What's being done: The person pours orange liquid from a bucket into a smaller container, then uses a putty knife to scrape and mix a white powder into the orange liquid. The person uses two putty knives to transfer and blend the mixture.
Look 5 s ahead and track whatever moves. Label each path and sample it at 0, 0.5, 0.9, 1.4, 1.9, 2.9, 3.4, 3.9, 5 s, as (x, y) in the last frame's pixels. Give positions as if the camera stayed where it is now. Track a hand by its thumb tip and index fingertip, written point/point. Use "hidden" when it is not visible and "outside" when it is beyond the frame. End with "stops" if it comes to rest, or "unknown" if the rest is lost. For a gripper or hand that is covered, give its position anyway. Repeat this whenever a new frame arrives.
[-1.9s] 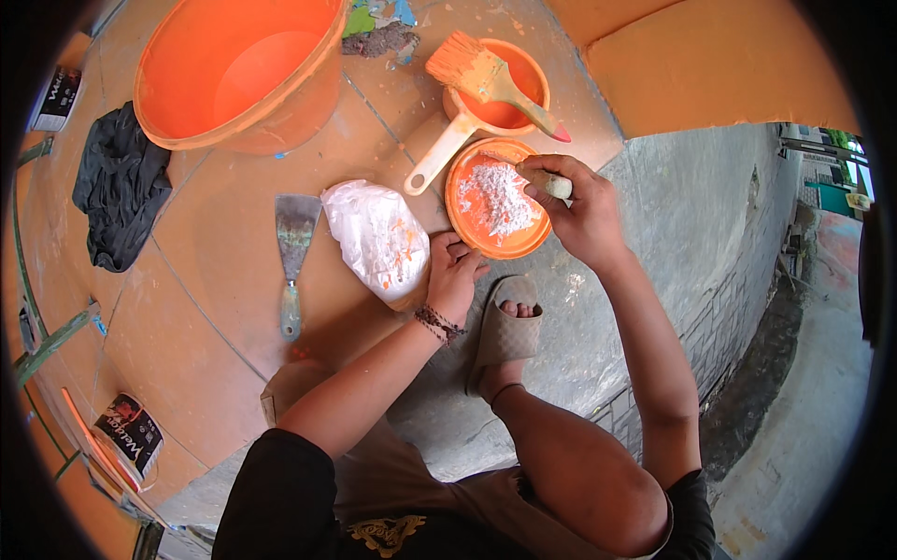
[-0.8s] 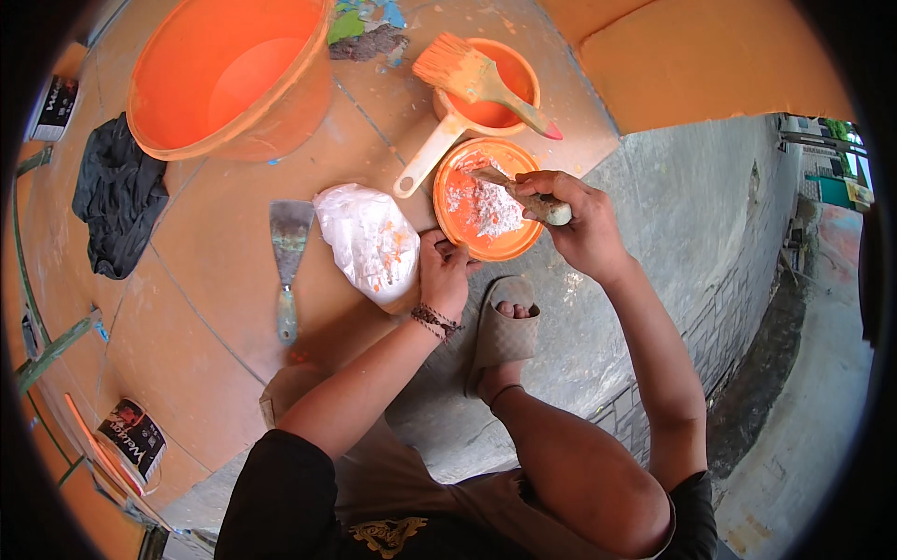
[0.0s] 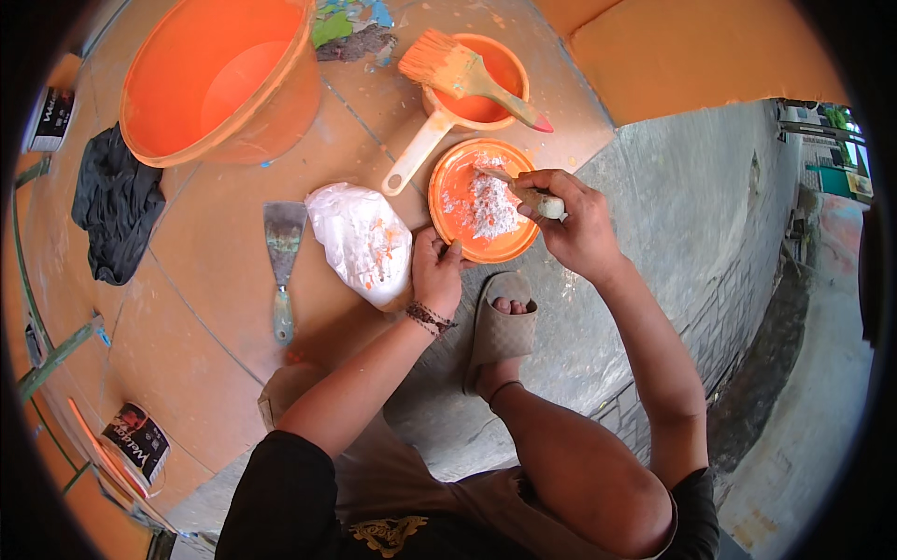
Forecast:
round orange plastic lid with white powder: (485, 200) (494, 202) (504, 236) (251, 325) (192, 364) (180, 361) (170, 364) (172, 370) (175, 363)
narrow putty knife: (521, 192) (524, 197) (564, 226) (180, 375) (143, 431) (144, 400) (142, 401) (152, 407) (128, 392)
left hand: (457, 239)/(452, 226) (457, 241)/(452, 228) (455, 279)/(452, 260) (257, 381)/(252, 357) (206, 395)/(201, 387) (209, 394)/(214, 397) (194, 397)/(193, 398) stops
right hand: (527, 206)/(529, 182) (532, 216)/(534, 189) (569, 240)/(583, 206) (188, 384)/(155, 350) (150, 434)/(136, 426) (149, 386)/(140, 404) (145, 385)/(139, 409) (151, 390)/(148, 413) (130, 393)/(120, 386)

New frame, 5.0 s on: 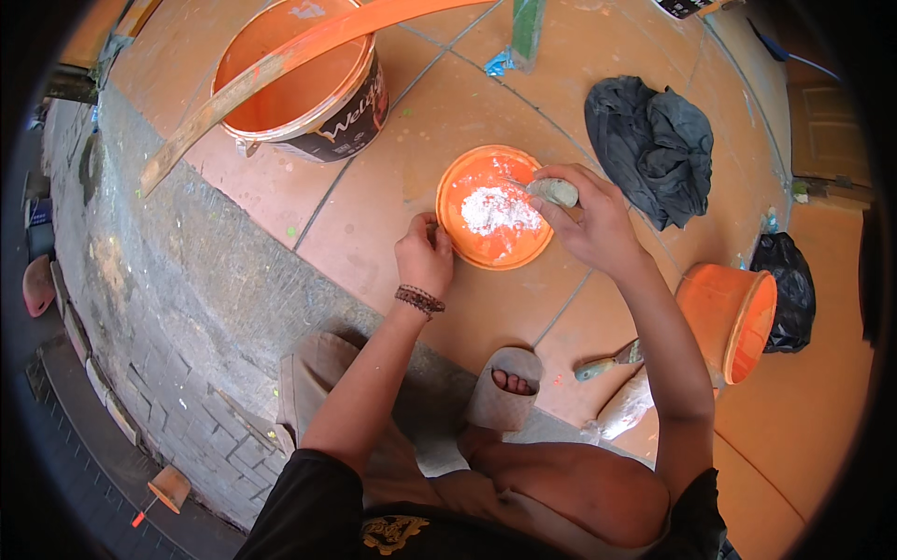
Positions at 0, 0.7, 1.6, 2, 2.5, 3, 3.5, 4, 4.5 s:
narrow putty knife: (540, 189) (539, 172) (573, 209) (564, 190) (540, 167) (551, 173) (550, 168) (549, 188) (550, 181)
left hand: (440, 230)/(437, 223) (442, 227)/(439, 221) (419, 189)/(414, 180) (431, 231)/(423, 221) (426, 225)/(421, 212) (427, 220)/(421, 201) stops
right hand: (544, 200)/(548, 175) (534, 184)/(539, 158) (579, 223)/(589, 205) (566, 195)/(574, 182) (536, 171)/(545, 157) (548, 179)/(554, 163) (544, 174)/(552, 158) (553, 189)/(560, 174) (545, 187)/(552, 172)

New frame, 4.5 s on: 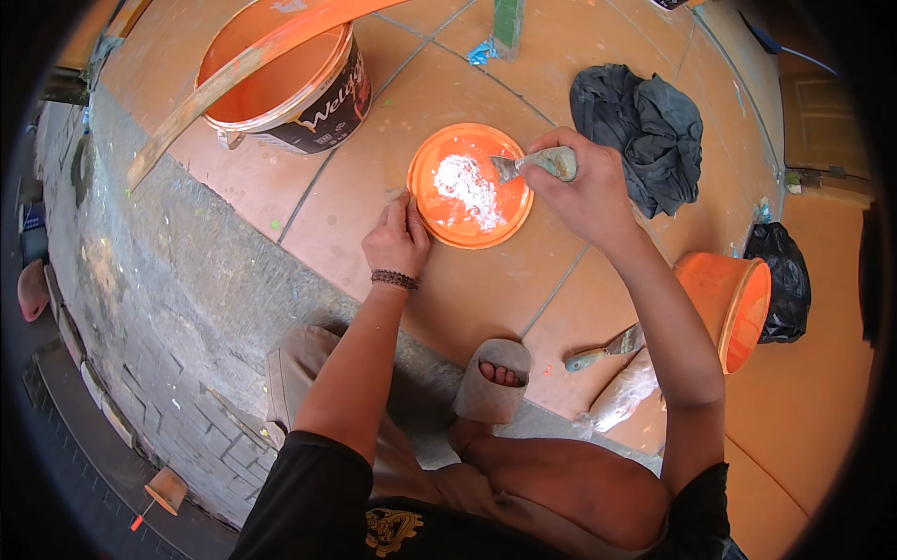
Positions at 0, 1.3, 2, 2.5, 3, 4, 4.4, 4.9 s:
round orange plastic lid with white powder: (471, 185) (472, 185) (471, 186) (472, 189) (473, 192) (476, 200) (475, 203) (486, 212)
narrow putty knife: (533, 165) (531, 146) (527, 169) (492, 166) (491, 170) (544, 217) (559, 235) (559, 253)
left hand: (411, 204)/(408, 195) (411, 205)/(409, 196) (412, 204)/(408, 194) (414, 205)/(410, 192) (416, 208)/(411, 194) (415, 206)/(410, 196) (415, 208)/(414, 193) (425, 219)/(419, 214)
right hand: (527, 171)/(534, 156) (526, 151)/(534, 137) (534, 186)/(531, 165) (509, 187)/(490, 161) (514, 189)/(489, 170) (553, 231)/(556, 211) (562, 252)/(572, 240) (565, 281)/(570, 256)

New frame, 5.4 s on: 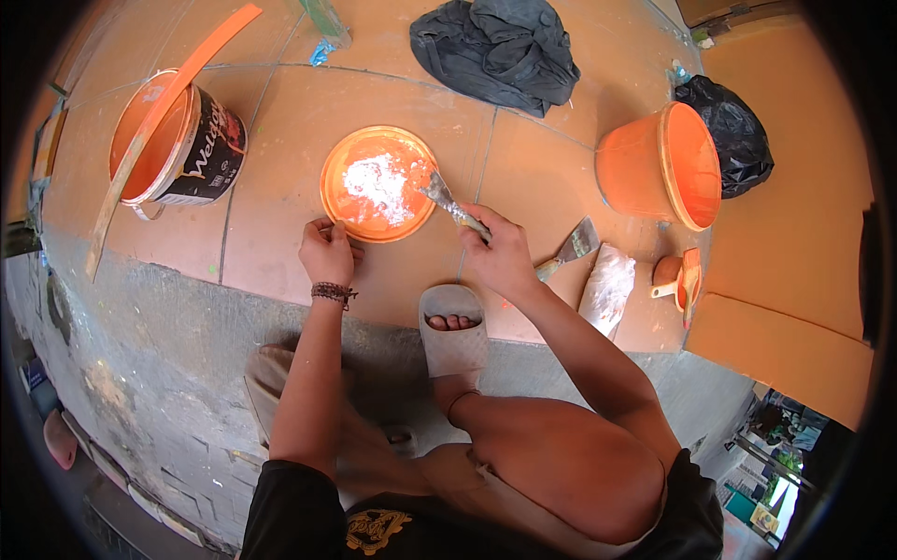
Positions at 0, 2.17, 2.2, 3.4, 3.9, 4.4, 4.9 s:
round orange plastic lid with white powder: (380, 183) (362, 189) (361, 188) (358, 182) (357, 181) (358, 194) (355, 197)
narrow putty knife: (457, 210) (435, 205) (438, 204) (434, 178) (431, 148) (409, 198) (399, 176)
left hand: (339, 220)/(335, 222) (307, 194)/(312, 192) (306, 191)/(310, 191) (303, 184)/(304, 182) (304, 187)/(306, 182) (314, 217)/(318, 208) (316, 221)/(319, 214)
right hand: (466, 227)/(465, 204) (460, 230)/(445, 212) (460, 232)/(447, 213) (447, 170)/(452, 166) (437, 141)/(446, 131) (414, 211)/(414, 189) (394, 183)/(400, 163)

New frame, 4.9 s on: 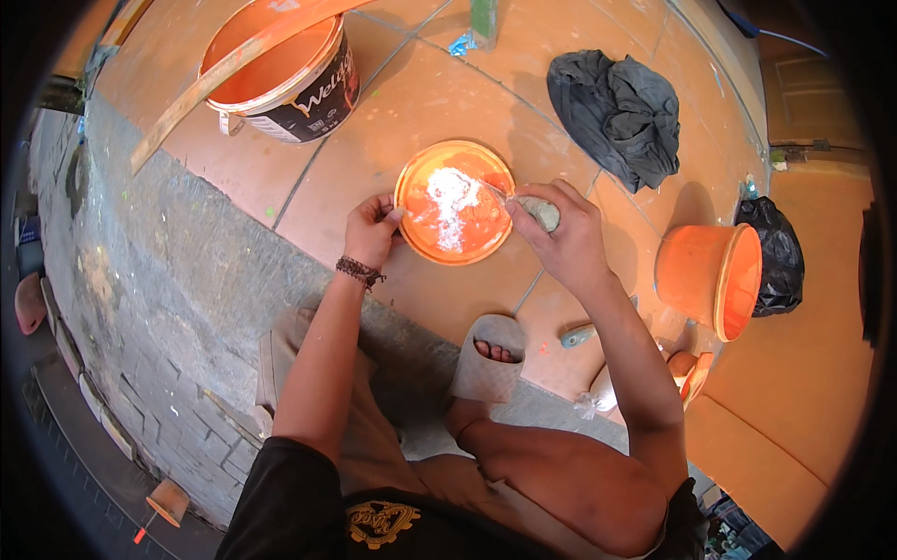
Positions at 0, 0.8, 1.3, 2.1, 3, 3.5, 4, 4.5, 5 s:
narrow putty knife: (519, 204) (555, 211) (546, 211) (533, 240) (570, 207) (541, 235) (536, 236) (577, 214) (585, 218)
wide putty knife: (586, 332) (586, 332) (586, 332) (608, 318) (515, 344) (416, 267) (429, 241) (479, 264) (472, 261)
left hand: (399, 206)/(403, 201) (400, 208)/(403, 203) (399, 206)/(400, 202) (571, 318)/(564, 306) (472, 383)/(459, 356) (400, 312)/(380, 293) (410, 290)/(390, 274) (420, 308)/(418, 289) (397, 313)/(407, 283)
right hand: (513, 209)/(523, 193) (579, 206)/(574, 205) (553, 213)/(557, 202) (547, 268)/(552, 252) (600, 213)/(587, 210) (561, 245)/(552, 250) (562, 251)/(544, 250) (603, 239)/(594, 205) (612, 237)/(601, 205)

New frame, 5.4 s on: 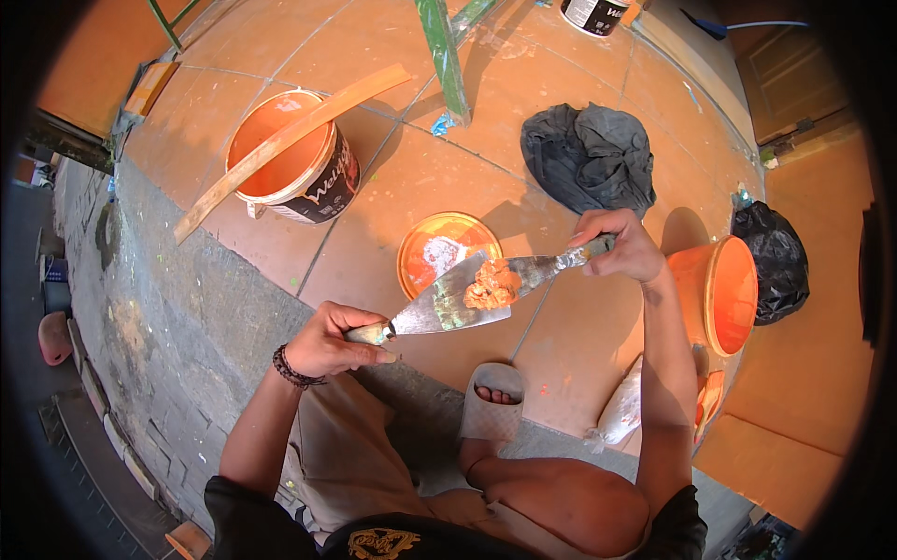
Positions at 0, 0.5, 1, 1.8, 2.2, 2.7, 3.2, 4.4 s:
narrow putty knife: (559, 262) (565, 256) (520, 280) (549, 267) (520, 279) (549, 307) (550, 436) (547, 354)
wide putty knife: (426, 311) (405, 296) (402, 313) (404, 299) (421, 314) (397, 290) (383, 305) (418, 346)
left hand: (387, 359)/(394, 335) (371, 350)/(376, 328) (362, 361)/(366, 341) (379, 342)/(383, 336) (398, 356)/(400, 350) (377, 335)/(382, 328) (368, 343)/(371, 335) (393, 381)/(388, 375)
right hand: (591, 273)/(576, 247) (591, 261)/(570, 253) (536, 263)/(532, 278) (570, 294)/(558, 274) (539, 300)/(531, 277) (556, 331)/(555, 310) (542, 458)/(555, 447) (554, 384)/(562, 354)

